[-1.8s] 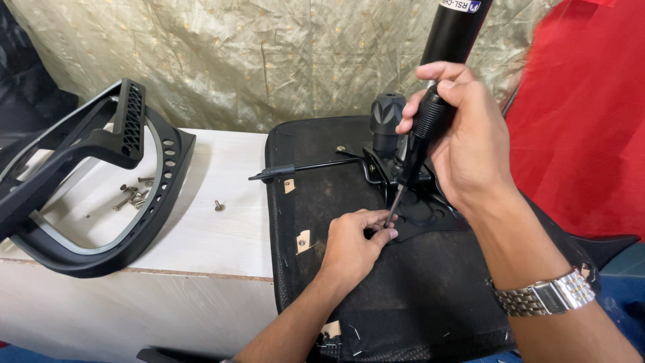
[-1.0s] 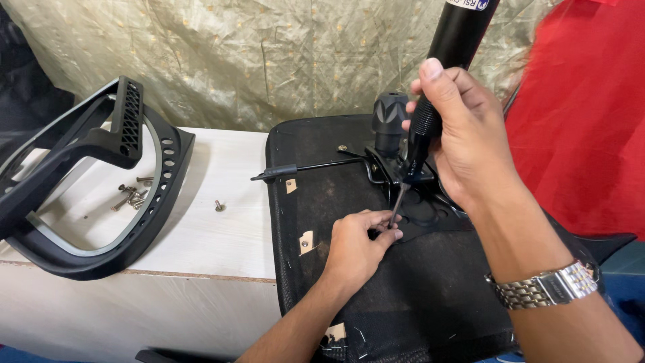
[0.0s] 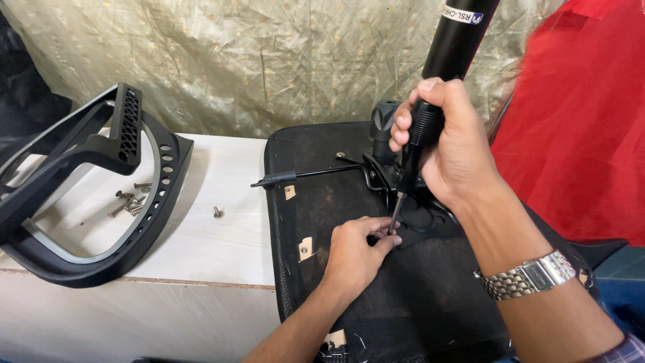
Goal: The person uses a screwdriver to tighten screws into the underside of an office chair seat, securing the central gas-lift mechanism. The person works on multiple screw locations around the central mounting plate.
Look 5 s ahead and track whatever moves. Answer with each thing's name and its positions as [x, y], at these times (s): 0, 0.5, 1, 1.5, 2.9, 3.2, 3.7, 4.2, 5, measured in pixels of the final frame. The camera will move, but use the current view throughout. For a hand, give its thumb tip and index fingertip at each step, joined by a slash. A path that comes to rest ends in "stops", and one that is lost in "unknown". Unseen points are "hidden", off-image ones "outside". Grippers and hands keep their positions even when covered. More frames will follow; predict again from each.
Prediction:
right hand: [427, 76]/[414, 92] [445, 78]/[426, 105] [436, 72]/[415, 104] [463, 66]/[435, 97] [426, 79]/[412, 101] [433, 81]/[417, 105] [438, 74]/[424, 104] [439, 53]/[404, 94] [440, 74]/[421, 105]

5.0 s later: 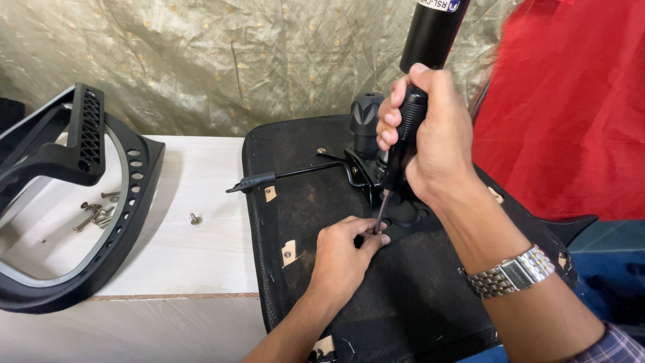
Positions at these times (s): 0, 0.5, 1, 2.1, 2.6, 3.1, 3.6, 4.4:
black-handled screwdriver: [397, 156] [404, 161] [399, 158] [396, 160] [399, 163] [393, 165] [400, 170] [395, 155]
right hand: [420, 66]/[402, 100] [433, 68]/[413, 99] [408, 73]/[395, 98] [401, 80]/[399, 101] [428, 70]/[403, 104] [398, 84]/[391, 91] [396, 87]/[400, 110] [415, 69]/[397, 88]

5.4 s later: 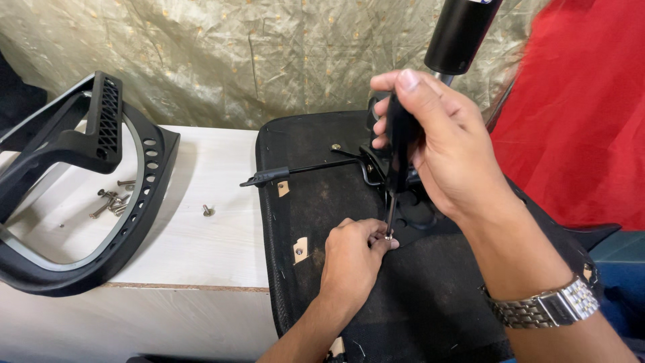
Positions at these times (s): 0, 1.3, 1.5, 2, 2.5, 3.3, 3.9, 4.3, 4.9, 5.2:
black-handled screwdriver: [398, 164] [404, 167] [409, 173] [419, 172] [411, 167] [399, 159] [409, 162] [403, 156] [415, 162] [401, 159]
right hand: [411, 83]/[379, 91] [434, 70]/[388, 97] [424, 77]/[410, 112] [454, 79]/[426, 116] [471, 43]/[413, 98] [407, 75]/[391, 94] [437, 82]/[415, 101] [425, 82]/[406, 101] [432, 74]/[419, 106] [415, 76]/[399, 98]

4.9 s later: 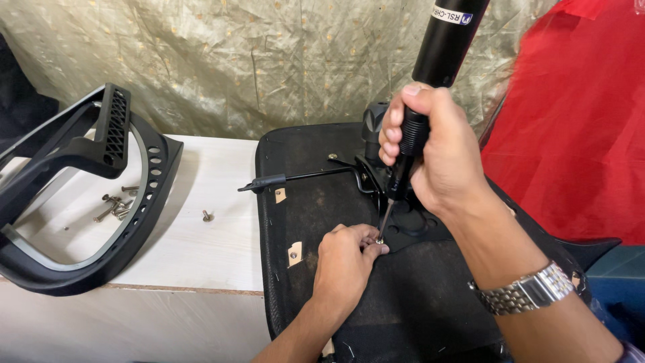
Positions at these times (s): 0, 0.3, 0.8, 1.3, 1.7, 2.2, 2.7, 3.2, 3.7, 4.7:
black-handled screwdriver: [401, 169] [389, 167] [404, 173] [403, 173] [401, 176] [408, 181] [418, 171] [411, 166] [419, 163] [462, 228]
left hand: [386, 247]/[377, 237] [387, 248]/[378, 238] [382, 249]/[378, 214] [384, 245]/[378, 235] [387, 249]/[381, 235] [387, 249]/[381, 234] [387, 249]/[380, 236] [389, 252]/[379, 239] [388, 254]/[382, 243] [388, 248]/[383, 248]
right hand: [414, 88]/[404, 118] [401, 90]/[387, 110] [433, 71]/[407, 107] [423, 80]/[400, 103] [400, 85]/[406, 106] [418, 95]/[421, 102] [402, 114]/[408, 103] [389, 129]/[388, 109] [403, 144]/[413, 111] [467, 189]/[492, 180]

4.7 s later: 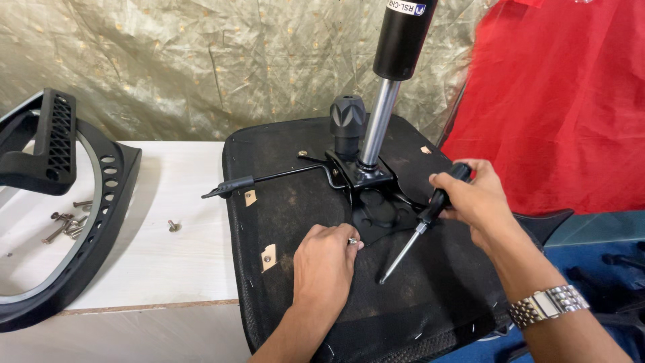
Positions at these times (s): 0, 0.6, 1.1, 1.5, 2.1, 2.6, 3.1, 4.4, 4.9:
black-handled screwdriver: [428, 217] [407, 238] [405, 253] [405, 253] [405, 253] [405, 253] [405, 253] [405, 253] [404, 244]
silver screw: [352, 241] [332, 223] [318, 219] [337, 221] [330, 229] [323, 236] [264, 233] [165, 232] [165, 232]
left hand: [360, 242]/[355, 243] [347, 226]/[339, 220] [331, 216]/[328, 212] [327, 215]/[333, 211] [323, 209]/[344, 222] [330, 246]/[322, 223] [267, 242]/[258, 237] [190, 251]/[159, 232] [249, 213]/[228, 218]
right hand: [432, 177]/[454, 166] [410, 202]/[451, 203] [361, 204]/[360, 201] [345, 221]/[339, 213] [337, 224]/[333, 216] [329, 228]/[329, 215] [280, 248]/[277, 208] [286, 248]/[285, 225] [419, 210]/[448, 236]

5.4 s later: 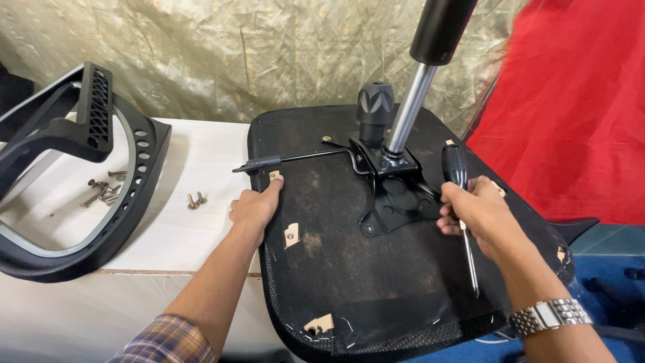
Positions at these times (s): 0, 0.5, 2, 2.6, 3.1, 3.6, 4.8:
black-handled screwdriver: [462, 207] [434, 175] [407, 191] [430, 188] [446, 194] [454, 195] [469, 120]
black chair seat with gas lift: [403, 227] [405, 229] [413, 224] [416, 216] [413, 214] [419, 210] [420, 206]
left hand: [280, 179]/[262, 203] [285, 177]/[261, 199] [261, 173]/[252, 182] [277, 213]/[234, 205] [290, 243]/[222, 233] [282, 191]/[247, 196] [357, 212]/[349, 200]
right hand: [445, 191]/[451, 197] [416, 180]/[428, 186] [397, 200]/[408, 189] [419, 199]/[426, 179] [425, 197]/[436, 180] [430, 194]/[439, 175] [424, 136]/[454, 147]

